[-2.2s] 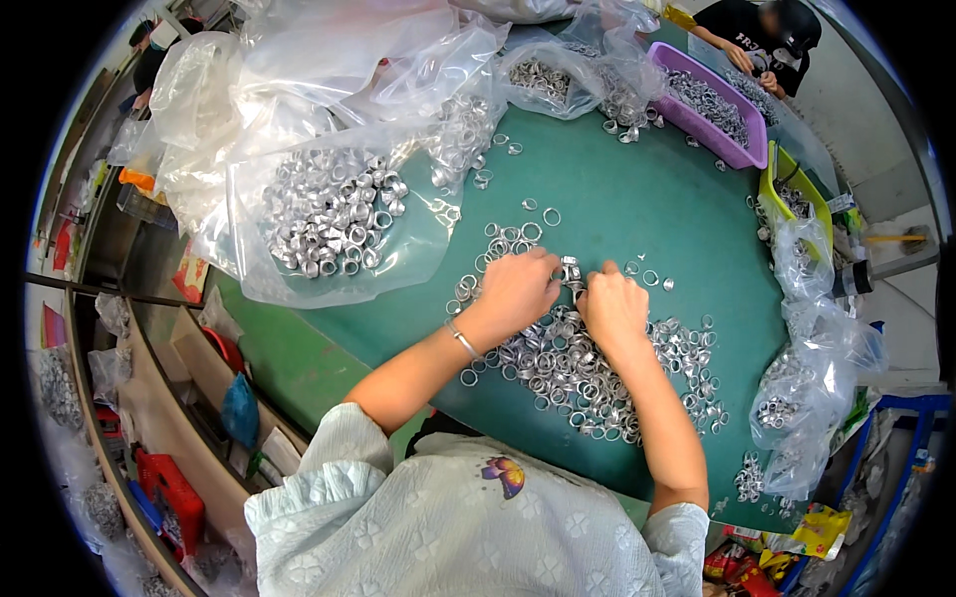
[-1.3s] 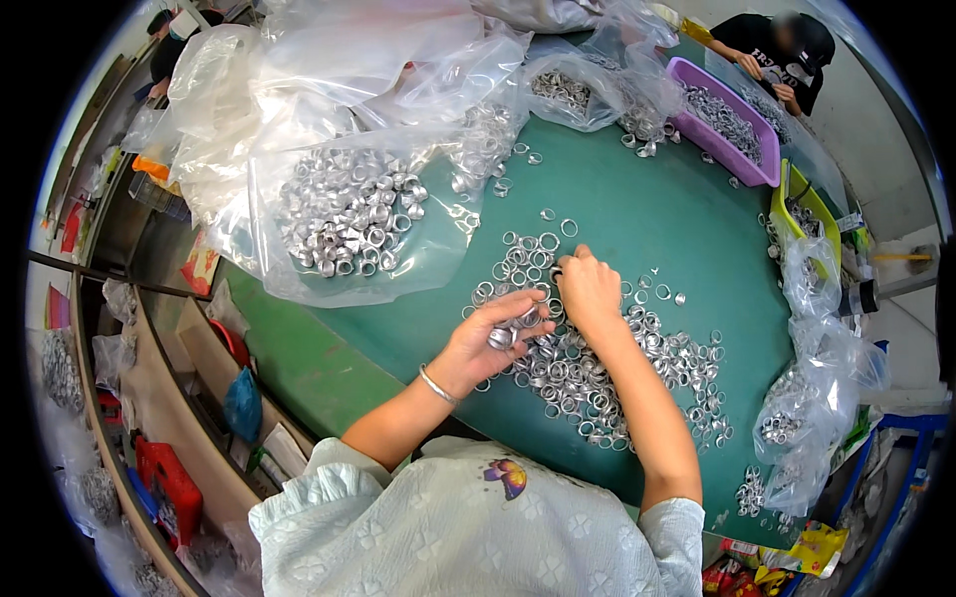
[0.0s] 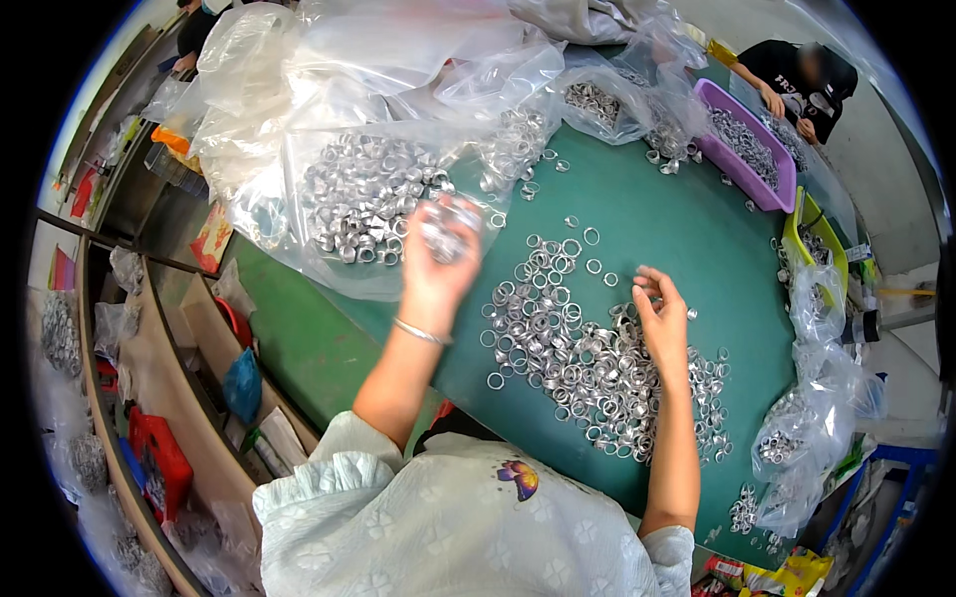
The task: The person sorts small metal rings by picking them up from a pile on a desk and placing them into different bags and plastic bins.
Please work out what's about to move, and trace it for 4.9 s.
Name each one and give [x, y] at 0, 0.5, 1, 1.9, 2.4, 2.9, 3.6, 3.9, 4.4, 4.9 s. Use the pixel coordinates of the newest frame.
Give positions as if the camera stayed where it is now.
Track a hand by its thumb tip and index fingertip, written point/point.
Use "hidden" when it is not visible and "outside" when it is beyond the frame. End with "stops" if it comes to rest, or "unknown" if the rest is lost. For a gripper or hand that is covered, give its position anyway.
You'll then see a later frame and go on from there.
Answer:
small bunch of silver metal rings: hidden hidden hidden hidden hidden hidden [680, 414] [676, 425] [688, 395] hidden
silver metal ring: hidden hidden [695, 316] [713, 433] [783, 508] hidden hidden hidden hidden hidden
left hand: [424, 204]/[441, 201] [415, 203]/[418, 186] [573, 266]/[587, 246] [592, 354]/[610, 334] [586, 351]/[608, 336] [564, 375]/[601, 371] [588, 369]/[601, 359] [561, 346]/[577, 321] [582, 338]/[586, 333] [593, 344]/[598, 335]
right hand: [635, 290]/[640, 270] [590, 282]/[595, 253] [701, 319]/[690, 311] [704, 432]/[704, 439] [785, 503]/[784, 504] [724, 437]/[719, 427] [688, 400]/[682, 397] [688, 401]/[678, 394] [667, 379]/[670, 367] [635, 355]/[638, 346]

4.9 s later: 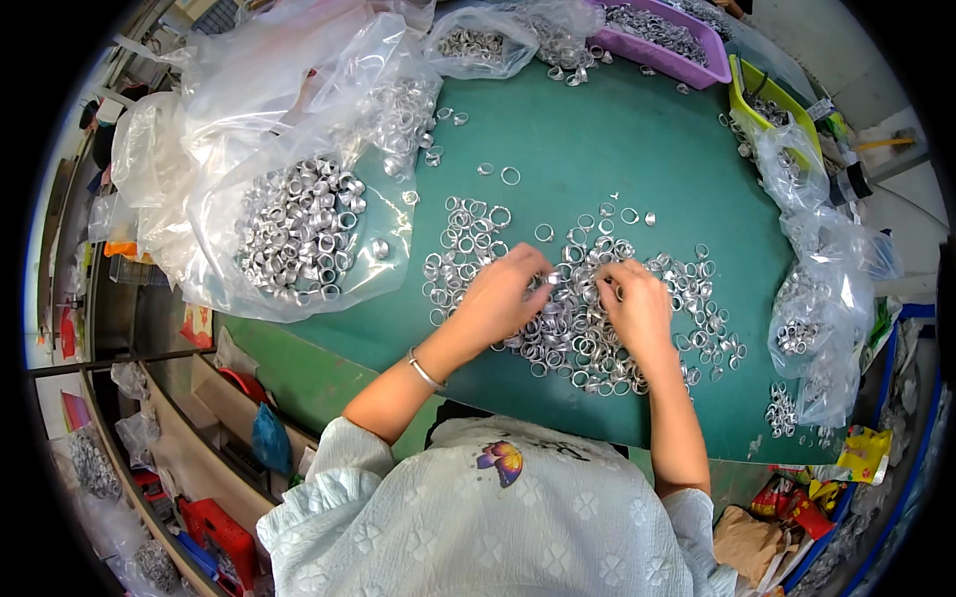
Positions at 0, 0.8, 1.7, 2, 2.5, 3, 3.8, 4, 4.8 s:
small bunch of silver metal rings: hidden hidden [648, 290] [681, 280] [671, 268] [676, 289] [701, 314] [698, 311] [717, 358]
left hand: [547, 287]/[550, 275] [551, 291]/[554, 273] [534, 273]/[543, 255] [545, 260]/[544, 251] [597, 247]/[590, 238] [573, 249]/[579, 242] [594, 276]/[594, 272] [593, 276]/[594, 273] [611, 335]/[610, 329]
right hand: [602, 283]/[602, 272] [598, 283]/[603, 274] [654, 277]/[638, 262] [693, 263]/[676, 245] [644, 260]/[652, 256] [658, 291]/[651, 280] [698, 295]/[689, 268] [695, 310]/[690, 287] [716, 342]/[713, 326]

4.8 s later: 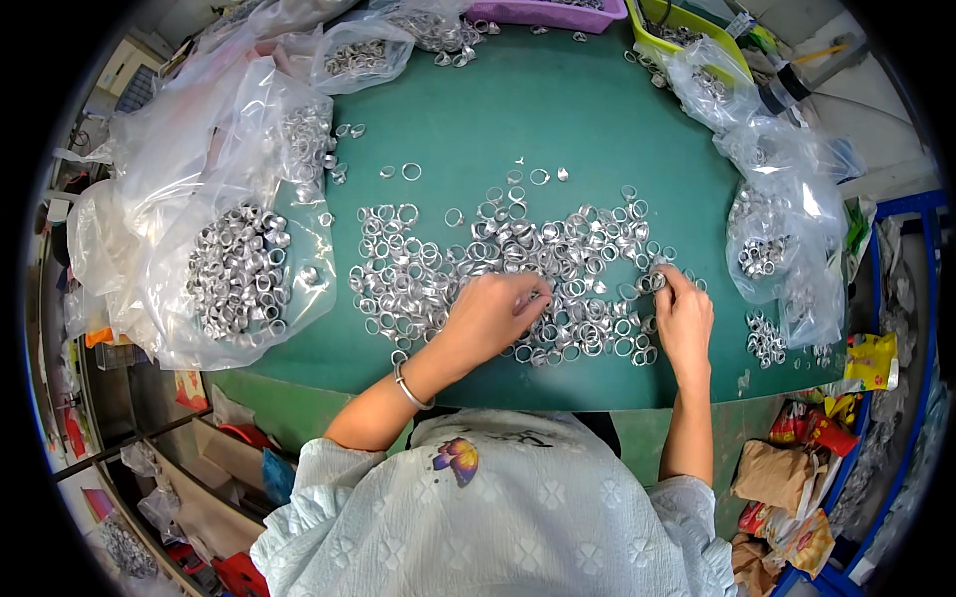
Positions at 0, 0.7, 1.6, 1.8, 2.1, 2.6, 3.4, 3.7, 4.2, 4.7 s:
small bunch of silver metal rings: [672, 301] [698, 340] [680, 326] [664, 327] [664, 334] [662, 345] [660, 374] [665, 385] [651, 378] [650, 384]
handful of silver metal rings: [527, 298] hidden hidden hidden hidden [608, 320] hidden hidden hidden hidden
wide silver metal ring: hidden hidden [676, 308] [641, 319] [631, 324] [632, 319] [642, 365] [645, 370] [628, 351] [620, 364]
left hand: [544, 303]/[542, 297] [569, 339]/[580, 334] [598, 334]/[608, 330] [632, 315]/[638, 309] [628, 317]/[633, 330] [626, 332]/[638, 308] [625, 376]/[650, 342] [635, 380]/[657, 353] [627, 355]/[640, 338] [613, 355]/[625, 352]
right hand: [668, 284]/[661, 268] [715, 315]/[698, 309] [678, 309]/[671, 295] [643, 317]/[638, 300] [635, 323]/[634, 303] [641, 328]/[643, 319] [625, 375]/[630, 366] [626, 378]/[637, 376] [621, 362]/[631, 362] [620, 373]/[627, 374]

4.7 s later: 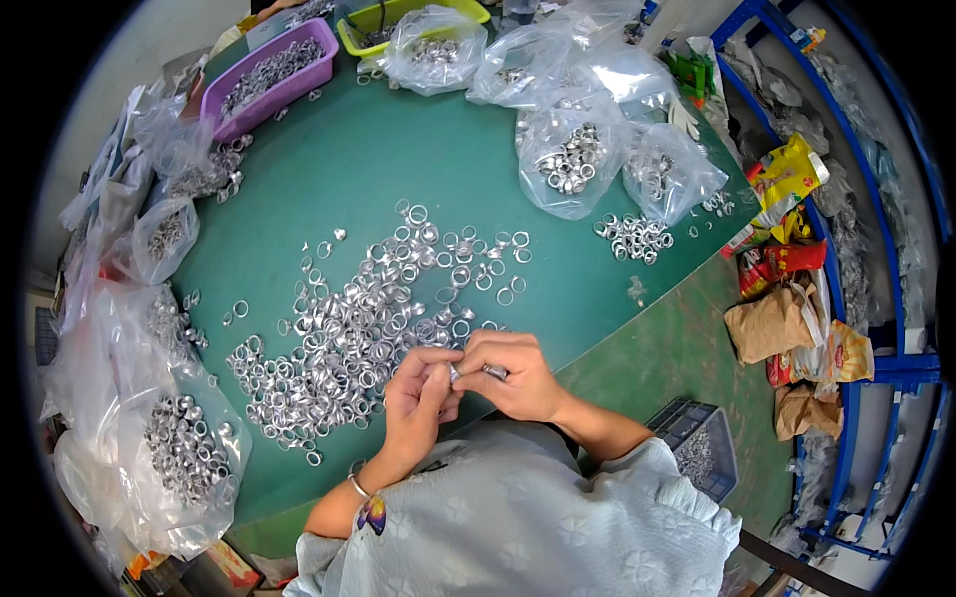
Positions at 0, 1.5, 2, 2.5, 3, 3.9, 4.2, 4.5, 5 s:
wide silver metal ring: [453, 372] [562, 324] [711, 219] [711, 215] hidden hidden hidden hidden hidden
left hand: [440, 369]/[455, 357] [506, 367]/[509, 349] [502, 381]/[506, 372] [501, 382]/[506, 373] [460, 362]/[475, 344] [393, 296]/[400, 331] [416, 335]/[419, 323] [430, 356]/[435, 334] [392, 333]/[397, 315]
right hand: [458, 380]/[462, 378] [564, 338]/[561, 330] [709, 219]/[715, 219] [713, 222]/[719, 218] [609, 244]/[599, 241] [454, 243]/[453, 230] [473, 243]/[473, 232] [484, 235]/[489, 231] [553, 252]/[554, 240]

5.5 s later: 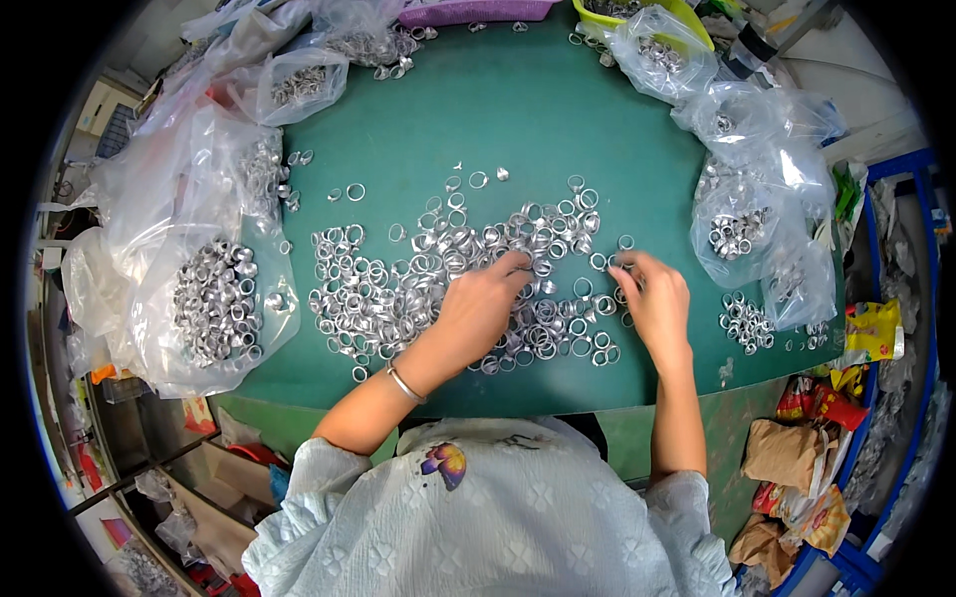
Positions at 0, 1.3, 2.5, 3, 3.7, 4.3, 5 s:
small bunch of silver metal rings: hidden [637, 296] [769, 177] [631, 270] [561, 233] [540, 241] [511, 269]
handful of silver metal rings: hidden [496, 296] hidden hidden hidden hidden [403, 247]
left hand: [501, 296]/[526, 280] [498, 298]/[511, 278] [490, 302]/[499, 283] [448, 268]/[456, 248] [440, 242]/[442, 227] [415, 267]/[416, 255] [419, 246]/[412, 220]
right hand: [613, 280]/[622, 265] [641, 262]/[629, 272] [746, 155]/[752, 161] [612, 226]/[603, 247] [533, 241]/[537, 230] [519, 249]/[518, 238] [463, 234]/[463, 212]

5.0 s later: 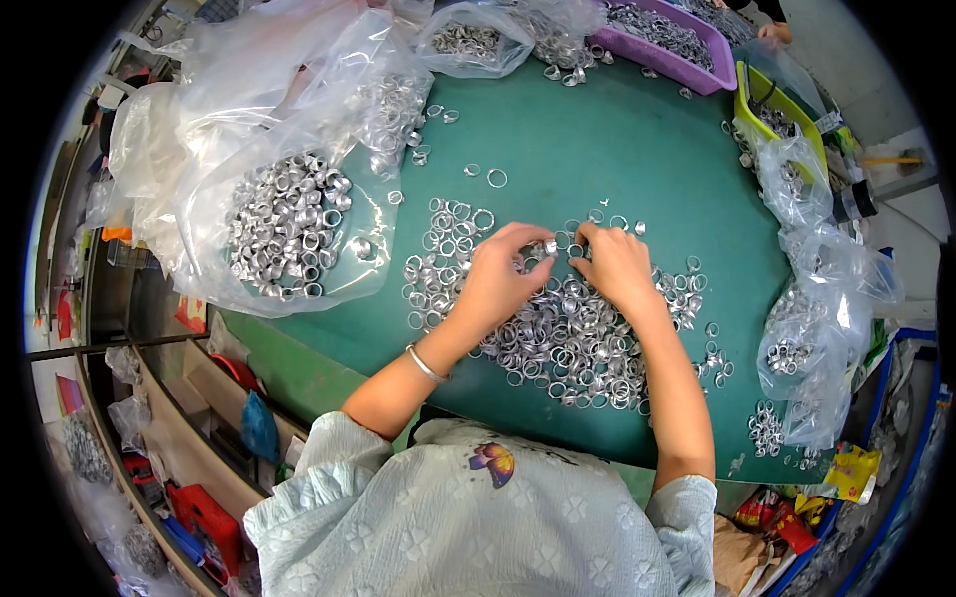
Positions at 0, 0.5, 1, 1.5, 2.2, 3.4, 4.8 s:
small bunch of silver metal rings: [625, 320] [604, 335] [610, 343] [615, 350] [635, 375] [545, 280] hidden
handful of silver metal rings: [532, 257] [534, 306] [539, 328] [544, 351] [557, 401] [496, 408] [445, 323]
left hand: [548, 262]/[551, 235] [559, 315]/[571, 281] [562, 346]/[580, 318] [553, 321]/[572, 331] [558, 358]/[583, 376] [512, 378]/[525, 381] [434, 287]/[453, 282]
right hand: [578, 264]/[586, 244] [584, 298]/[568, 293] [570, 330]/[564, 326] [639, 315]/[614, 312] [615, 359]/[621, 349] [558, 278]/[545, 278] [509, 231]/[497, 201]

